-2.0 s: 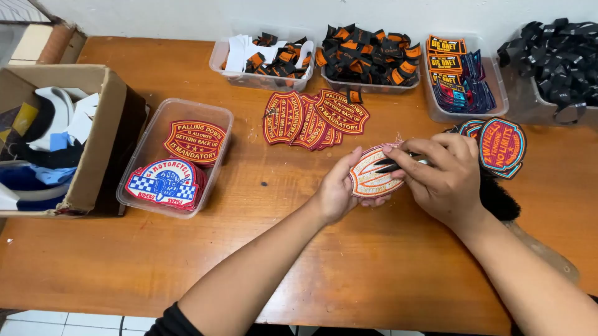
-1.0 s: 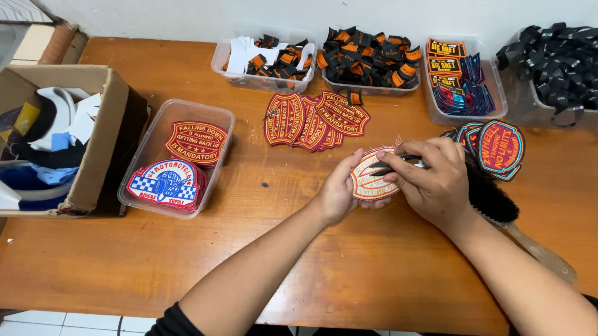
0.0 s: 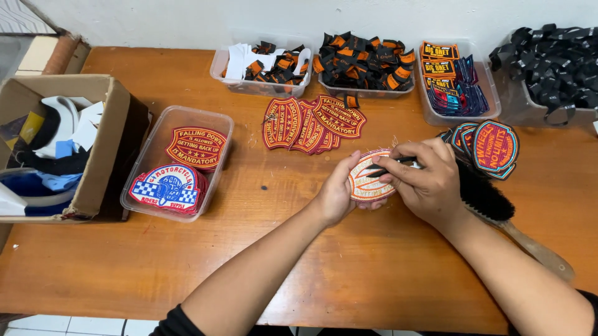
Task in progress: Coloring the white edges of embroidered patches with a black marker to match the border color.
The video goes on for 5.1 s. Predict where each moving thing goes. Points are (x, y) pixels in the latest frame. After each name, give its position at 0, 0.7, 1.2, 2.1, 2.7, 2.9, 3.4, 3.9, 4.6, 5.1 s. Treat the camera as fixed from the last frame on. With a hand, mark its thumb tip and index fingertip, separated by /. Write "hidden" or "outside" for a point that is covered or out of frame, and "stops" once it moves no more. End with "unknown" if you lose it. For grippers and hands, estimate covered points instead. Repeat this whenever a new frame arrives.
red and yellow shield-shaped embroidered patch with white back: (376, 175) (373, 175) (374, 177) (373, 176) (372, 174) (371, 172) (369, 169) stops
left hand: (359, 153)/(390, 161) (356, 150)/(391, 160) (359, 152)/(392, 162) (357, 150)/(392, 161) (355, 150)/(393, 156) (352, 148)/(392, 154) (352, 143)/(391, 152) (351, 141)/(390, 150) stops

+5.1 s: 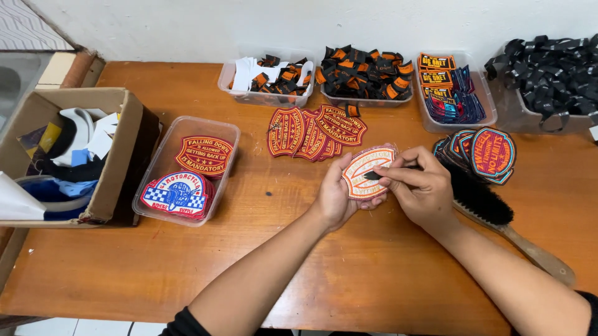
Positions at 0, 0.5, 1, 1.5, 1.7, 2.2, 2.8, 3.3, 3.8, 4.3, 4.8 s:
red and yellow shield-shaped embroidered patch with white back: (370, 172) (369, 171) (369, 171) (371, 170) (371, 169) (372, 170) (383, 181) (380, 179) (373, 171) (367, 166) (350, 148)
small black thread snips: (391, 173) (390, 173) (391, 173) (393, 172) (395, 170) (393, 171) (422, 169) (428, 173) (439, 172) (425, 176) (390, 166)
left hand: (352, 149)/(390, 155) (352, 152)/(388, 159) (350, 151)/(388, 160) (351, 152)/(388, 160) (350, 152)/(389, 159) (350, 153)/(387, 160) (364, 161)/(399, 171) (361, 158)/(397, 166) (346, 152)/(387, 157) (339, 150)/(377, 151) (355, 144)/(365, 146)
right hand: (379, 174)/(378, 168) (378, 172)/(377, 168) (379, 172)/(379, 167) (382, 170)/(379, 171) (384, 169)/(382, 167) (380, 170)/(380, 165) (401, 153)/(394, 151) (407, 155)/(400, 151) (416, 156)/(400, 151) (391, 167)/(397, 155) (385, 169)/(386, 156)

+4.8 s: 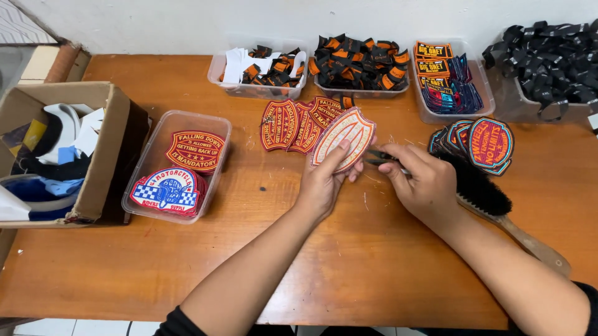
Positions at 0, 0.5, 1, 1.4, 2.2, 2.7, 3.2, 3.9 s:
red and yellow shield-shaped embroidered patch with white back: (344, 141) (350, 145) (351, 145) (351, 146) (350, 146) (351, 148) (351, 148) (358, 157)
small black thread snips: (385, 159) (386, 158) (388, 158) (385, 160) (385, 160) (386, 160) (386, 158) (412, 150)
left hand: (349, 137)/(359, 139) (356, 142)/(363, 150) (357, 143)/(364, 153) (356, 144)/(365, 155) (355, 144)/(363, 152) (355, 145)/(362, 153) (353, 146)/(363, 154) (368, 160)/(368, 164)
right hand: (381, 162)/(382, 149) (382, 158)/(382, 146) (387, 158)/(385, 152) (387, 158)/(387, 154) (385, 161)/(384, 155) (385, 159)/(383, 157) (385, 157)/(384, 154) (412, 147)/(409, 142)

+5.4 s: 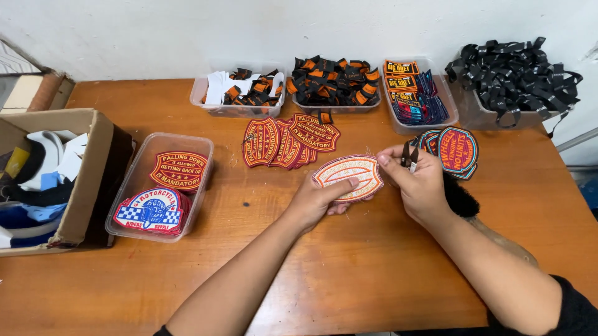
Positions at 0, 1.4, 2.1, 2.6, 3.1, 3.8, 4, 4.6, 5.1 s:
red and yellow shield-shaped embroidered patch with white back: (349, 178) (340, 185) stops
small black thread snips: (409, 159) (380, 163) (368, 168) (371, 165) (367, 168) stops
left hand: (361, 179)/(358, 186) (352, 178)/(350, 151) (351, 171)/(353, 158) (352, 172)/(353, 159) (350, 172)/(350, 158) stops
right hand: (379, 158)/(380, 153) (377, 160)/(365, 145) (367, 168)/(363, 159) (371, 163)/(364, 156) (368, 166)/(363, 159) stops

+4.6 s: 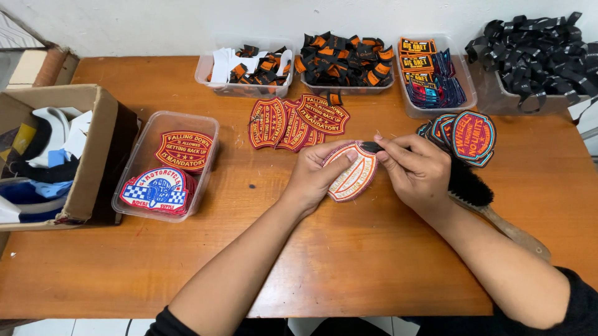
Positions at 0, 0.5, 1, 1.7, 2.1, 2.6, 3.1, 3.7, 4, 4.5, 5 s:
small black thread snips: (377, 150) (377, 150) (379, 147) (381, 149) (379, 149) (376, 150) (373, 153) (372, 152) (371, 153) (384, 156) (384, 161)
left hand: (358, 154)/(361, 139) (358, 154)/(360, 139) (359, 153)/(360, 140) (360, 154)/(361, 139) (361, 155)/(362, 140) (361, 153)/(362, 140) (358, 153)/(359, 144) (354, 150)/(358, 144) (355, 151)/(358, 144) (355, 151)/(360, 143) (348, 153)/(359, 165)
right hand: (379, 149)/(374, 140) (378, 149)/(374, 144) (378, 146)/(375, 136) (381, 148)/(377, 138) (380, 150)/(377, 140) (375, 154)/(374, 138) (372, 154)/(368, 143) (373, 154)/(368, 141) (372, 154)/(368, 142) (375, 150)/(370, 141) (356, 171)/(369, 155)

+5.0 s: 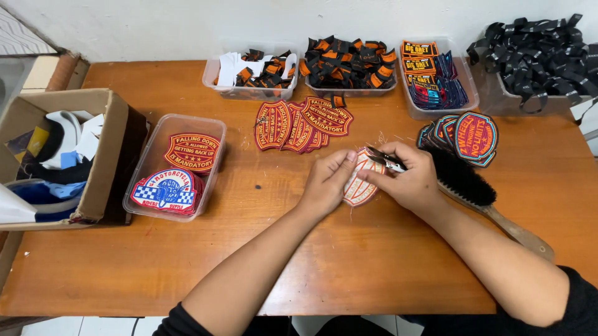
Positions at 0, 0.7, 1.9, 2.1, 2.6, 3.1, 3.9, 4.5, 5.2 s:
red and yellow shield-shaped embroidered patch with white back: (363, 177) (364, 185) (345, 151) (334, 144) (337, 169) (356, 158) (381, 130) (372, 137) (354, 144)
small black thread snips: (387, 161) (412, 148) (390, 168) (399, 158) (395, 171) (407, 158) (409, 155) (428, 143) (378, 155)
left hand: (351, 154)/(362, 165) (359, 157)/(355, 180) (334, 134)/(333, 134) (316, 130)/(318, 131) (326, 144)/(349, 143) (325, 126)/(333, 129) (354, 151)/(358, 138) (333, 140)/(343, 131) (341, 137)/(356, 156)
right hand: (359, 171)/(372, 155) (389, 141)/(387, 144) (363, 175)/(371, 177) (373, 160)/(375, 162) (363, 173)/(365, 167) (380, 161)/(380, 161) (379, 155)/(385, 160) (398, 144)/(400, 142) (375, 160)/(372, 140)

